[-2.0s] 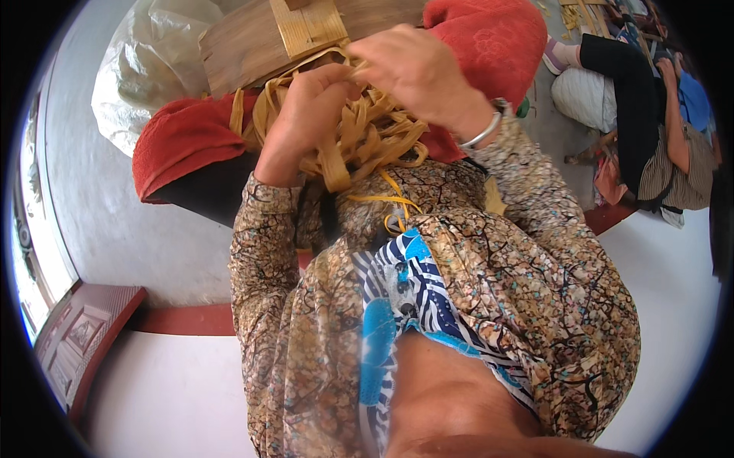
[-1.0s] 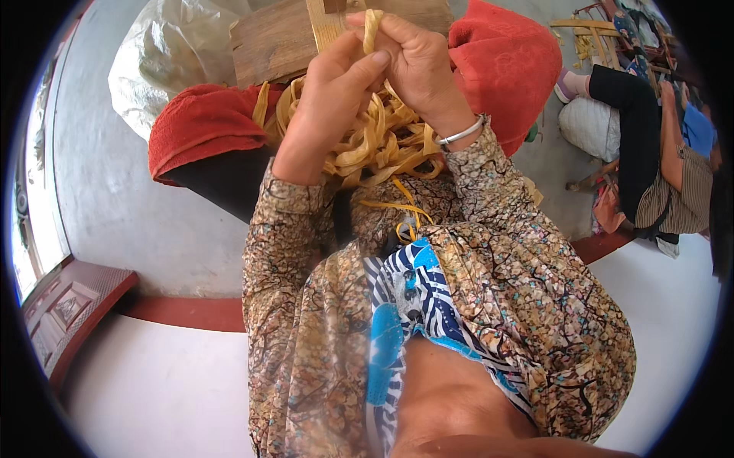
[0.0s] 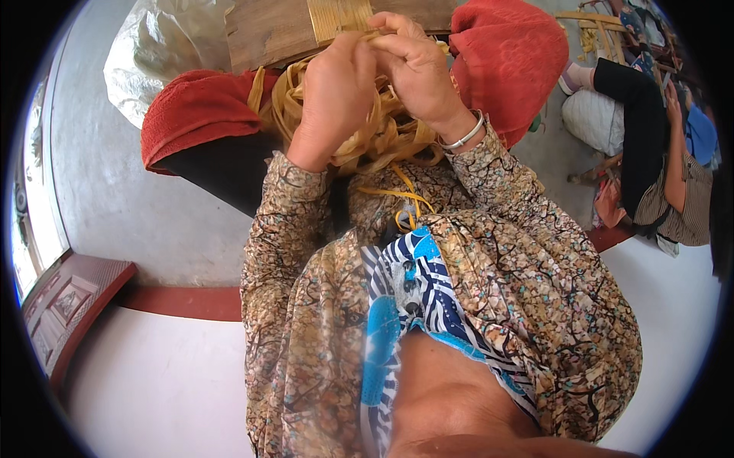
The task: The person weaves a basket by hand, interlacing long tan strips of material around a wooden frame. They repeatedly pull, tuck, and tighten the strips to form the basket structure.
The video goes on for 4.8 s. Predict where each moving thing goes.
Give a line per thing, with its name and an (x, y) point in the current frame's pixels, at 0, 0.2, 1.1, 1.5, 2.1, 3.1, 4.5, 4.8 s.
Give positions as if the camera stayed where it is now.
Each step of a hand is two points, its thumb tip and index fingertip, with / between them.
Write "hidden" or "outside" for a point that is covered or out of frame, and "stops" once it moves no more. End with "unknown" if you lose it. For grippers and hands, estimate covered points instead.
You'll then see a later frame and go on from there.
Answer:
long tan strip: (369, 41) (369, 48) (365, 50) (337, 11) (368, 17) (357, 45) (350, 53) (369, 74)
left hand: (367, 46)/(366, 40) (356, 66)/(371, 74) (344, 48)/(349, 66) (318, 6)/(319, 13) (352, 23)/(372, 38) (344, 59)/(344, 48) (346, 66)/(342, 70) (358, 79)/(354, 89)
right hand: (370, 54)/(365, 38) (374, 29)/(369, 19) (383, 45)/(375, 49) (358, 2)/(358, 2) outside (351, 48)/(361, 51) (358, 43)/(351, 35) (381, 67)/(373, 67)

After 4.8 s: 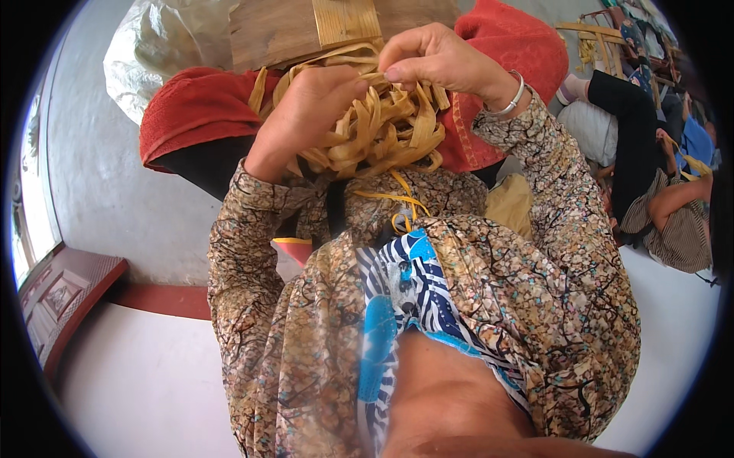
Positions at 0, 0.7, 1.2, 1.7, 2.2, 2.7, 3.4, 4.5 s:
long tan strip: (374, 78) (350, 15) (319, 23) (368, 62) (390, 29) (371, 67) (364, 52) (376, 73)
left hand: (363, 82)/(357, 92) (327, 12)/(337, 21) (311, 14)/(309, 18) (349, 56)/(358, 68) (392, 59)/(395, 41) (356, 78)/(362, 58) (355, 56)/(363, 55) (363, 80)/(368, 82)
right hand: (387, 71)/(378, 71) (376, 10)/(374, 11) (381, 23)/(382, 16) (358, 43)/(365, 35) (379, 34)/(354, 24) (366, 66)/(358, 66) (370, 64)/(364, 54) (389, 66)/(380, 67)

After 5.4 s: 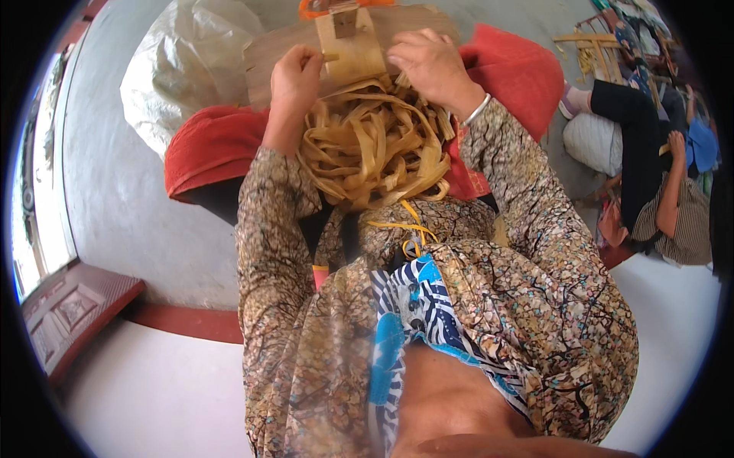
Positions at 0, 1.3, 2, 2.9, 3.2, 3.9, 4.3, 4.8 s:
long tan strip: (329, 58) (346, 75) (399, 95) (389, 97) (376, 96) (363, 39) (339, 48) (413, 86)
left hand: (320, 55)/(319, 60) (349, 96)/(354, 87) (381, 109)/(392, 88) (379, 121)/(392, 129) (367, 110)/(364, 105) (339, 40)/(346, 40) (325, 43)/(319, 44) (400, 81)/(406, 93)
right hand: (392, 57)/(391, 48) (353, 81)/(368, 83) (392, 96)/(374, 102) (399, 63)/(389, 61) (386, 78)/(378, 64) (386, 31)/(379, 32) (402, 40)/(398, 37) (401, 33)/(417, 38)

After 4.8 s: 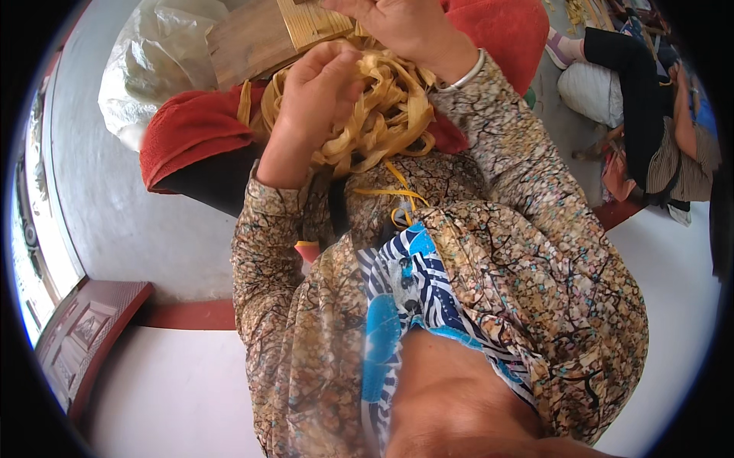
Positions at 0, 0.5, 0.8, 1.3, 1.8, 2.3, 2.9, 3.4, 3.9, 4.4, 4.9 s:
long tan strip: (358, 48) (350, 49) (355, 51) (441, 106) (357, 27) (353, 37) (350, 46) (355, 81) (360, 85) (357, 66) (318, 18)
left hand: (346, 46)/(355, 56) (345, 53)/(350, 55) (353, 68)/(357, 63) (326, 65)/(376, 98) (334, 61)/(354, 55) (349, 61)/(345, 54) (357, 57)/(345, 50) (334, 111)/(333, 116) (340, 101)/(339, 104) (345, 68)/(346, 73) (295, 14)/(300, 22)
right hand: outside/(354, 1) (343, 27)/(359, 27) (346, 25)/(353, 31) (364, 108)/(343, 116) (351, 20)/(336, 14) (350, 35)/(350, 30) (348, 54)/(336, 46) outside (387, 93)/(396, 81) (362, 64)/(361, 67) (334, 8)/(335, 7)

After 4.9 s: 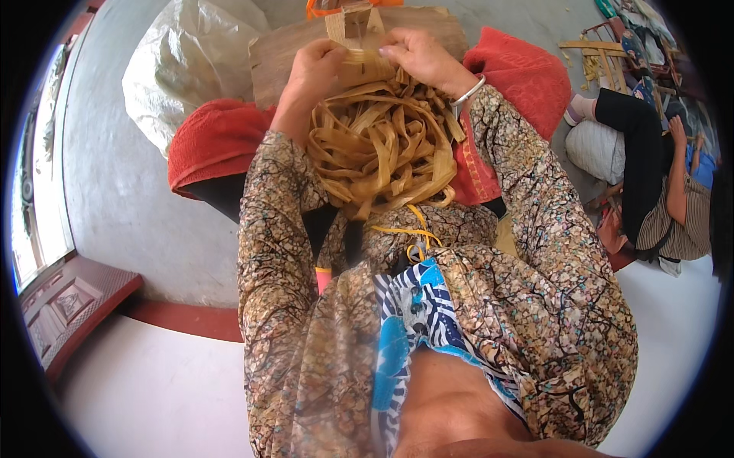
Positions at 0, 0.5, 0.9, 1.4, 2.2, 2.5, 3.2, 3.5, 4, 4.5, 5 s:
long tan strip: (362, 55) (360, 60) (379, 70) (354, 153) (393, 89) (397, 106) (364, 113) (376, 106) (389, 111) (392, 106) (362, 44)
left hand: (341, 46)/(344, 55) (340, 51)/(335, 56) (356, 58)/(361, 70) (366, 208)/(355, 191) (377, 102)/(380, 93) (395, 118)/(393, 97) (349, 135)/(350, 134) (373, 124)/(367, 116) (381, 116)/(379, 115) (379, 105)/(377, 105) (339, 45)/(344, 49)
right hand: (380, 49)/(380, 47) (380, 57)/(380, 54) (394, 59)/(399, 47) (362, 243)/(367, 232) (388, 90)/(387, 88) (393, 105)/(382, 106) (438, 60)/(428, 53) (382, 114)/(371, 97) (402, 113)/(397, 118) (403, 102)/(395, 100) (387, 38)/(380, 38)

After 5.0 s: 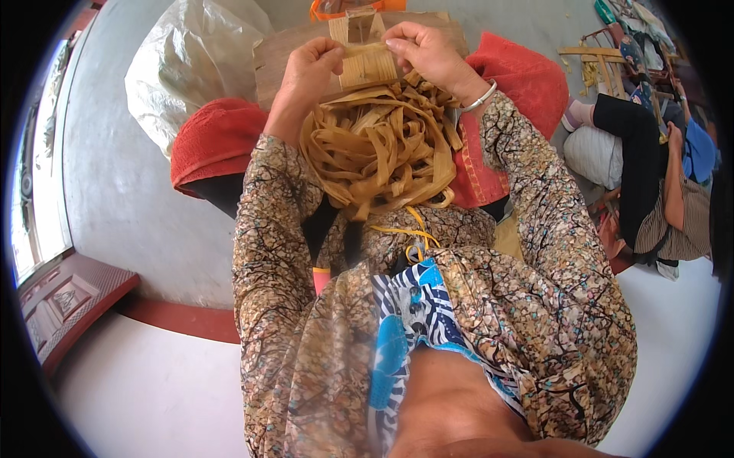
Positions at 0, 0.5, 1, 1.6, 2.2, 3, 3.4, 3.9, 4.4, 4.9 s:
long tan strip: (362, 48) (369, 65) (398, 254) (388, 86) (395, 91) (384, 99) (379, 94) (382, 101) (385, 108) (382, 114)
left hand: (339, 49)/(344, 53) (357, 64)/(355, 70) (402, 162)/(399, 148) (391, 103)/(388, 95) (398, 105)/(395, 83) (363, 124)/(363, 114) (369, 113)/(370, 107) outside (403, 142)/(405, 142) (376, 113)/(378, 115)
right hand: (387, 43)/(380, 42) (389, 71)/(387, 58) (387, 267)/(392, 259) (386, 83)/(384, 71) (390, 101)/(381, 101) (406, 84)/(403, 72) (385, 104)/(380, 90) outside (401, 118)/(392, 109) (388, 126)/(383, 110)

